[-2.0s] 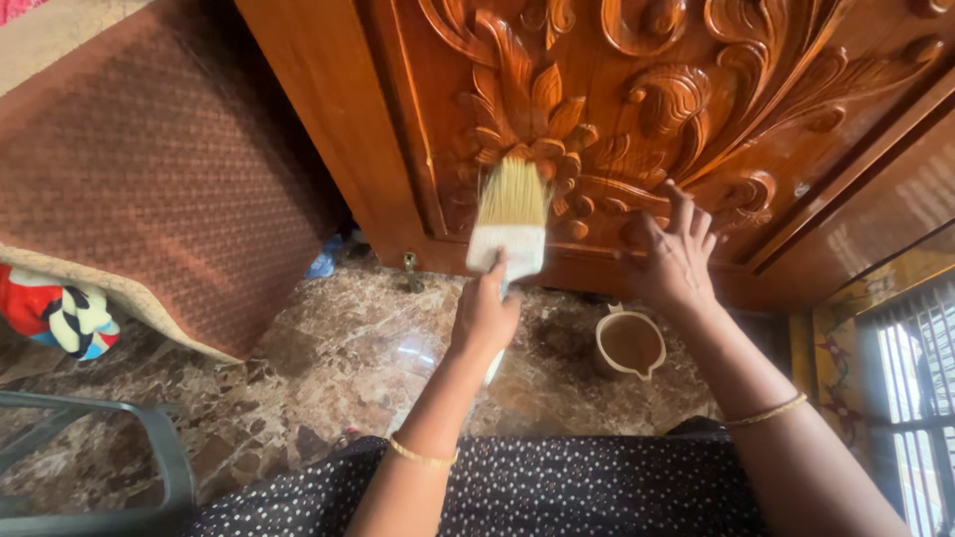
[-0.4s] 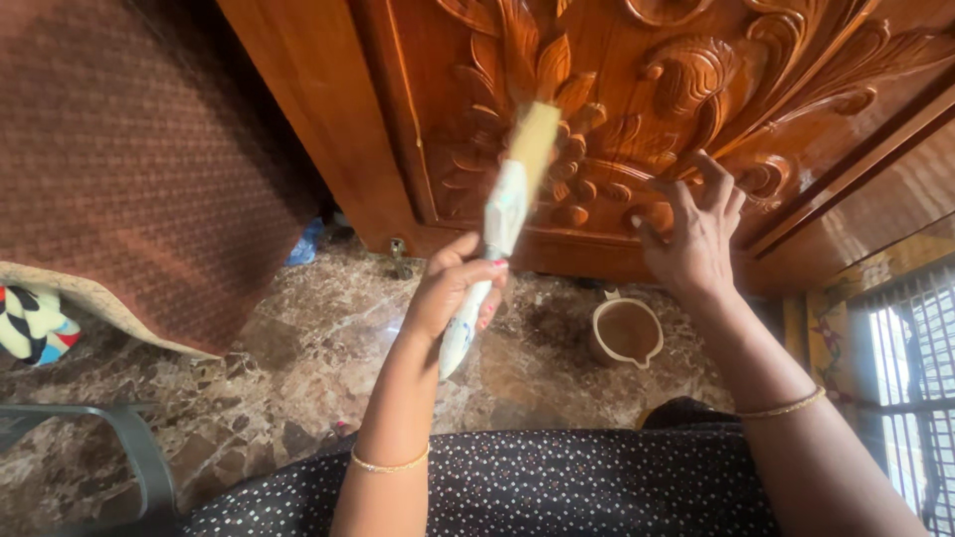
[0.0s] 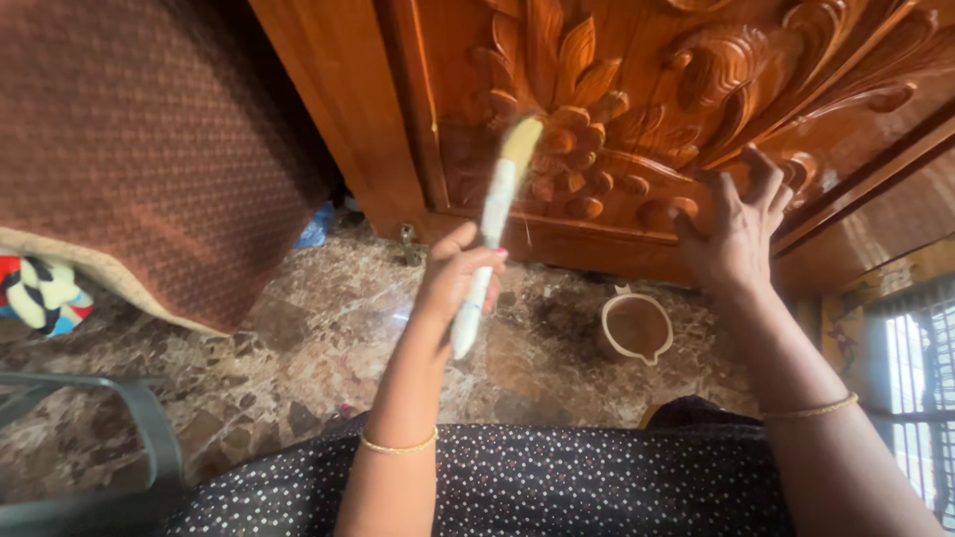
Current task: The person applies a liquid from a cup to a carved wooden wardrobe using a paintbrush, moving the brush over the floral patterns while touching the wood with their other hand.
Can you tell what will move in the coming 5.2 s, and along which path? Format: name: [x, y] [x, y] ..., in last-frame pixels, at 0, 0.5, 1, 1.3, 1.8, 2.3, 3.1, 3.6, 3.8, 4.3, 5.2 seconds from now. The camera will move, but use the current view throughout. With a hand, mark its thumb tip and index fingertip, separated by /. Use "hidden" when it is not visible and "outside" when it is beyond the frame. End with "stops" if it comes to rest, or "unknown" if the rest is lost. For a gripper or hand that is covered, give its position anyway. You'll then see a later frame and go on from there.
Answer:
white-handled paintbrush: [497, 206] [535, 240] [399, 216] [505, 239] [374, 225] [504, 229] [526, 245] [425, 243] [497, 250] [419, 235] [427, 259]
left hand: [503, 257]/[498, 244] [533, 287]/[526, 268] [429, 259]/[418, 227] [504, 278]/[502, 252] [405, 263]/[388, 233] [502, 277]/[503, 256] [522, 291]/[523, 265] [440, 268]/[436, 268] [501, 285]/[501, 277] [437, 265]/[434, 248] [435, 284]/[432, 249]
right hand: [673, 217]/[696, 172] [645, 221]/[666, 175] [644, 220]/[663, 178] [636, 220]/[659, 182] [634, 217]/[658, 181] [637, 212]/[660, 179] [634, 218]/[653, 177] [627, 223]/[634, 182] [629, 218]/[632, 186] [636, 217]/[645, 183] [633, 219]/[640, 187]

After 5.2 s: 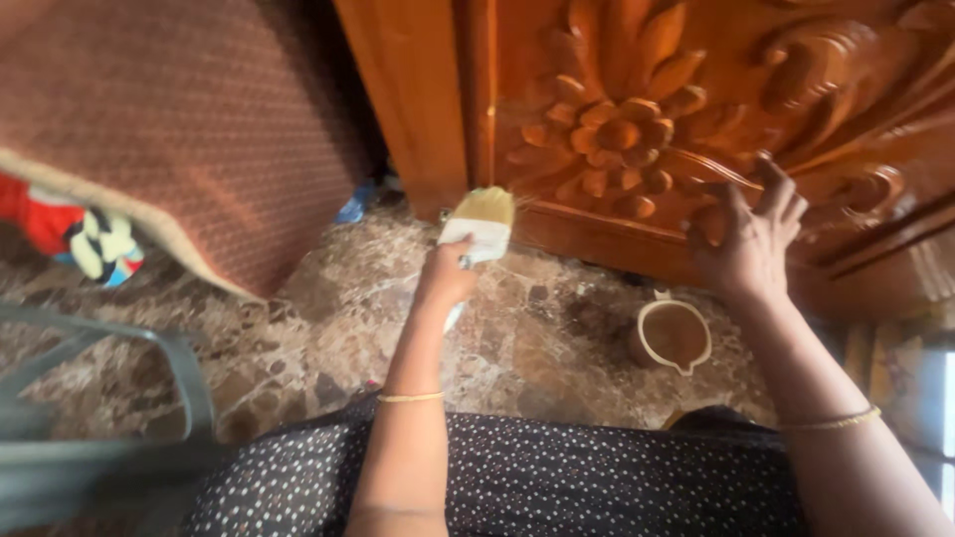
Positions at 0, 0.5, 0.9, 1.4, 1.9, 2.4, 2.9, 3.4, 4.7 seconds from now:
white-handled paintbrush: [473, 243] [532, 250] [672, 286] [760, 310] [602, 263] [442, 232] [487, 243] [575, 290] [619, 295]
left hand: [478, 270]/[479, 234] [540, 280]/[530, 242] [668, 315]/[670, 280] [783, 350]/[804, 319] [584, 297]/[591, 268] [438, 265]/[434, 238] [494, 264]/[485, 249] [566, 325]/[569, 285] [618, 332]/[617, 291]
right hand: [699, 226]/[712, 193] [724, 253]/[746, 208] [765, 255]/[798, 207] [792, 262]/[834, 222] [754, 249]/[789, 201] [696, 230]/[728, 184] [702, 229]/[737, 185] [708, 237]/[736, 195] [786, 260]/[832, 211]

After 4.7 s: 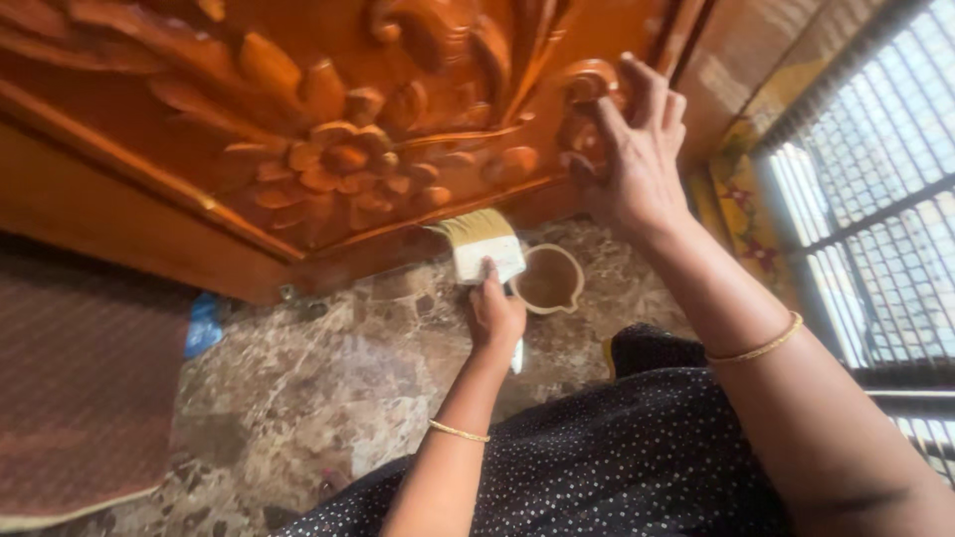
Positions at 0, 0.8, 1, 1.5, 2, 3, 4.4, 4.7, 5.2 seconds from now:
white-handled paintbrush: [489, 261] [619, 219] [615, 215] [647, 210] [654, 157] [589, 222] [522, 229] [415, 256] [305, 310]
left hand: [509, 296]/[486, 259] [618, 254]/[630, 215] [622, 244]/[612, 210] [660, 227]/[654, 222] [661, 214]/[660, 192] [603, 252]/[597, 252] [530, 259]/[524, 255] [430, 282]/[425, 280] [331, 334]/[301, 312]
right hand: [573, 170]/[575, 104] [666, 134]/[698, 80] [660, 135]/[693, 79] [670, 140]/[703, 83] [769, 75]/[801, 38] [753, 70]/[733, 58] [694, 64]/[687, 49] [585, 70]/[585, 50] [519, 87]/[523, 64]

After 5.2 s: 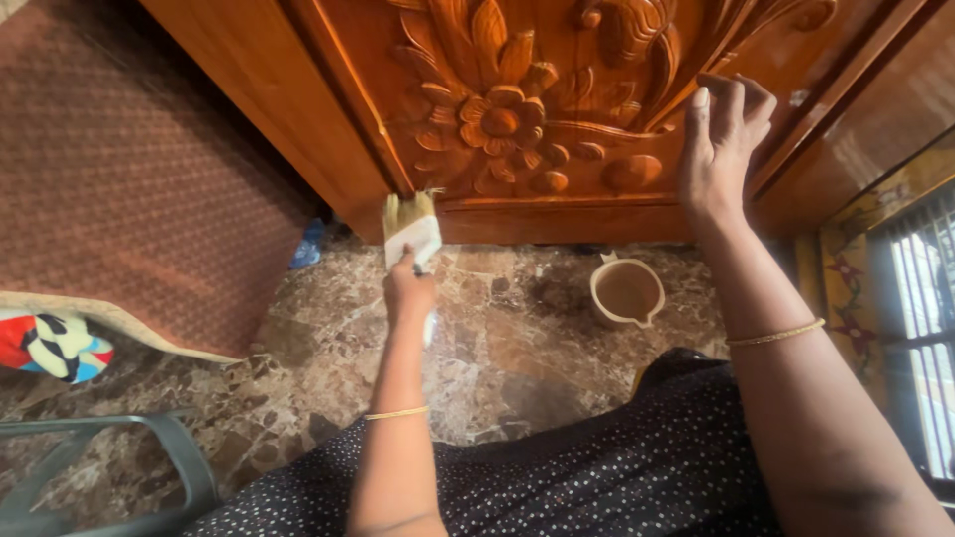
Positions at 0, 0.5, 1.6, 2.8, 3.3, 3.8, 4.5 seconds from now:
white-handled paintbrush: [413, 245] [539, 237] [623, 241] [662, 232] [509, 187] [703, 229] [436, 173]
left hand: [427, 273]/[408, 245] [553, 276]/[533, 233] [611, 285]/[616, 235] [642, 278]/[646, 226] [519, 243]/[498, 188] [683, 274]/[693, 239] [439, 217]/[443, 213]
right hand: [699, 97]/[705, 80] [730, 96]/[741, 79] [769, 112]/[777, 97] [763, 107]/[770, 95] [766, 108]/[774, 94] [770, 109]/[774, 97] [721, 89]/[728, 76]

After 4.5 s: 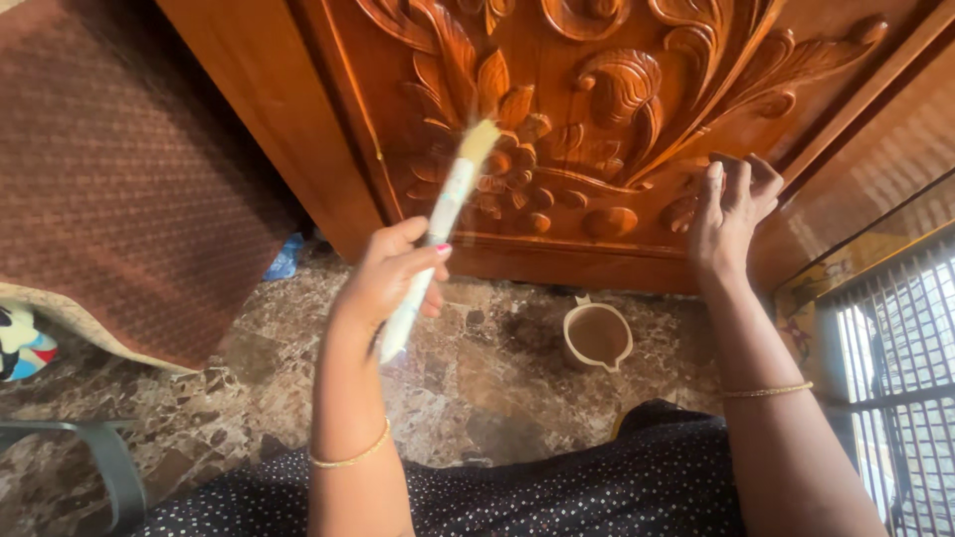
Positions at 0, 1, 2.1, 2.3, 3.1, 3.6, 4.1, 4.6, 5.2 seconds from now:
white-handled paintbrush: [449, 206] [540, 258] [506, 188] [533, 215] [588, 230] [605, 195] [592, 210] [618, 235] [638, 201]
left hand: [447, 248]/[448, 244] [533, 299]/[526, 246] [521, 253]/[507, 192] [534, 272]/[521, 214] [582, 281]/[579, 221] [604, 252]/[591, 183] [598, 257]/[584, 199] [607, 281]/[601, 225] [632, 263]/[632, 202]
right hand: [714, 168]/[719, 157] [670, 163]/[676, 154] [625, 180]/[637, 163] [625, 180]/[637, 164] [690, 174]/[698, 165] [710, 175]/[721, 163] [714, 174]/[725, 162] [714, 178]/[725, 165] [713, 183]/[724, 174]

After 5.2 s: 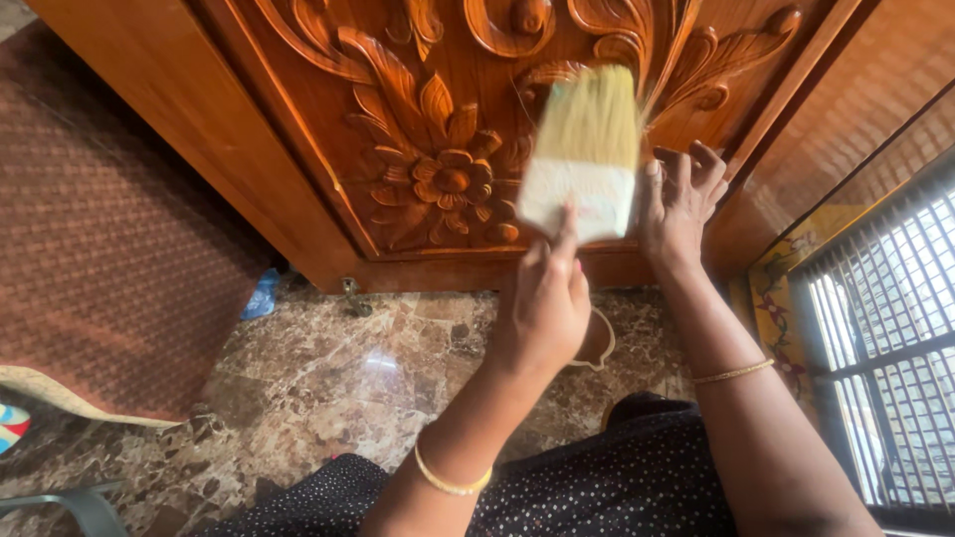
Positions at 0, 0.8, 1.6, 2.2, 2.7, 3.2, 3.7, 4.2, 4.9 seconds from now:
white-handled paintbrush: [576, 201] [612, 218] [671, 79] [674, 128] [715, 82] [731, 53] [708, 111] [617, 225] [630, 221]
left hand: [582, 263]/[571, 204] [603, 258]/[607, 200] [655, 184]/[657, 107] [660, 195]/[666, 129] [711, 160]/[713, 72] [742, 124]/[750, 67] [696, 177]/[700, 135] [602, 285]/[599, 222] [648, 315]/[634, 216]
right hand: [653, 168]/[664, 156] [667, 183]/[679, 165] [672, 179]/[685, 162] [704, 178]/[708, 172] [707, 177]/[716, 168] [701, 183]/[732, 168] [724, 182]/[730, 172] [689, 240]/[685, 203] [618, 248]/[631, 190]

